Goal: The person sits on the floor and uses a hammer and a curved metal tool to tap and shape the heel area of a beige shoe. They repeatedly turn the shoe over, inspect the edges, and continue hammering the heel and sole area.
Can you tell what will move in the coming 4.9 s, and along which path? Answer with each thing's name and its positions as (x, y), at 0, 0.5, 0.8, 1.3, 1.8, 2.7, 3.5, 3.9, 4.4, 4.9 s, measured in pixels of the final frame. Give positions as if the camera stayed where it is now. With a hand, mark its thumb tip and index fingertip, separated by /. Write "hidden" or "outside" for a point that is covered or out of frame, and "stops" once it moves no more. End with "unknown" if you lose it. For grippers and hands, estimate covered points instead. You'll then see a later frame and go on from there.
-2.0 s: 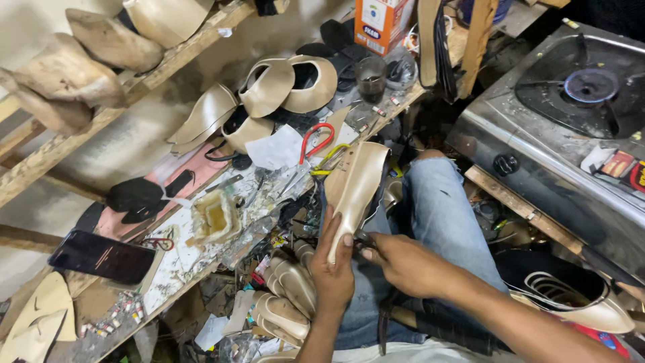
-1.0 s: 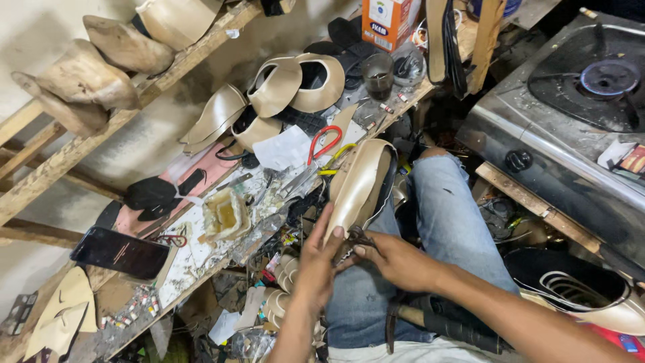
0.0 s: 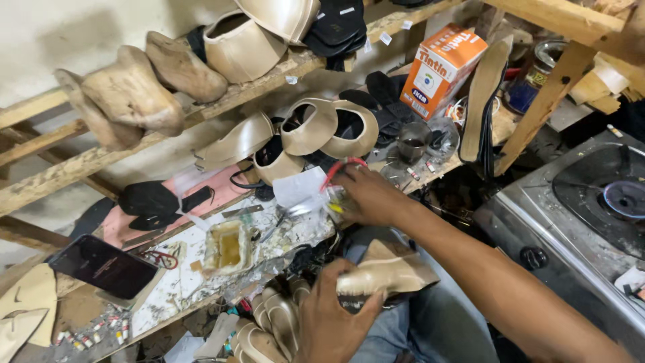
beige shoe: (385, 274) (428, 249) (441, 254) (443, 254) (444, 256) (441, 280) (409, 243) (384, 251) (377, 258) (357, 255)
hammer: hidden hidden hidden hidden (498, 288) (529, 284) (534, 276) (480, 277) (449, 302) (419, 273)
left hand: (380, 287)/(347, 254) (446, 225)/(427, 180) (415, 179)/(464, 191) (409, 176)/(475, 193) (405, 179)/(478, 198) (415, 209)/(460, 226) (400, 215)/(408, 199) (368, 223)/(371, 205) (348, 228)/(353, 210) (318, 229)/(333, 209)
right hand: (335, 215)/(323, 179) (488, 257)/(478, 247) (414, 342)/(410, 347) outside (479, 317)/(480, 298) (490, 281)/(478, 275) (527, 287)/(483, 283) (455, 275)/(422, 291) (436, 280)/(404, 297) (421, 277)/(394, 292)

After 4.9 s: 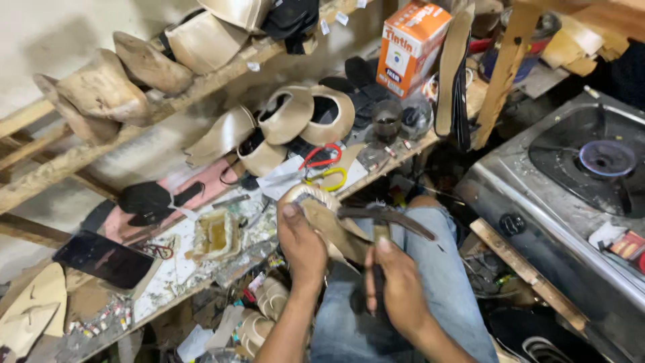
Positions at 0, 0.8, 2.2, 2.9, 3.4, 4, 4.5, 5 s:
beige shoe: (331, 229) (326, 217) (383, 233) (376, 227) (364, 221) (391, 244) outside outside
hammer: (382, 237) (375, 332) (365, 346) stops
left hand: (289, 206)/(308, 189) (265, 182)/(285, 175) (388, 248)/(369, 197) (362, 211)/(352, 182) (357, 194)/(340, 168) (379, 209)/(354, 180) (416, 223)/(425, 217) (405, 224)/(414, 219)
right hand: (394, 245)/(371, 263) (386, 320)/(388, 288) (384, 196)/(368, 185) (370, 198)/(387, 167) (368, 227)/(385, 192) (424, 236)/(404, 226) (615, 214)/outside (624, 181)/outside

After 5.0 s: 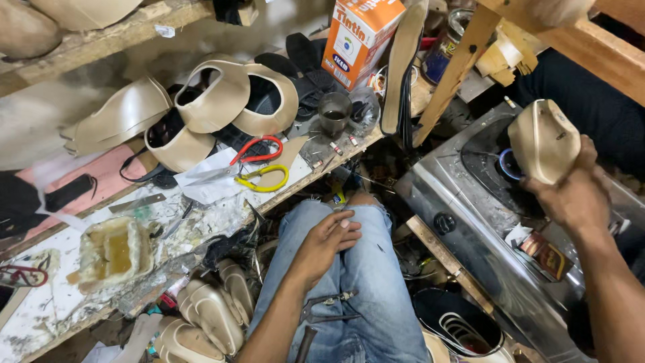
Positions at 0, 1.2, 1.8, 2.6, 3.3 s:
beige shoe: (544, 146) (308, 242) (310, 230) (309, 222) (309, 218)
metal pincers: (328, 308) (336, 284) (323, 238) (303, 248) (309, 234)
left hand: (345, 223)/(353, 216) (282, 263)/(277, 238) (278, 250)/(274, 230) (286, 259)/(279, 226) (293, 247)/(282, 214)
right hand: (525, 184)/(586, 135) (324, 302)/(329, 287) (332, 250)/(329, 238) (324, 263)/(327, 253) (332, 248)/(328, 234)

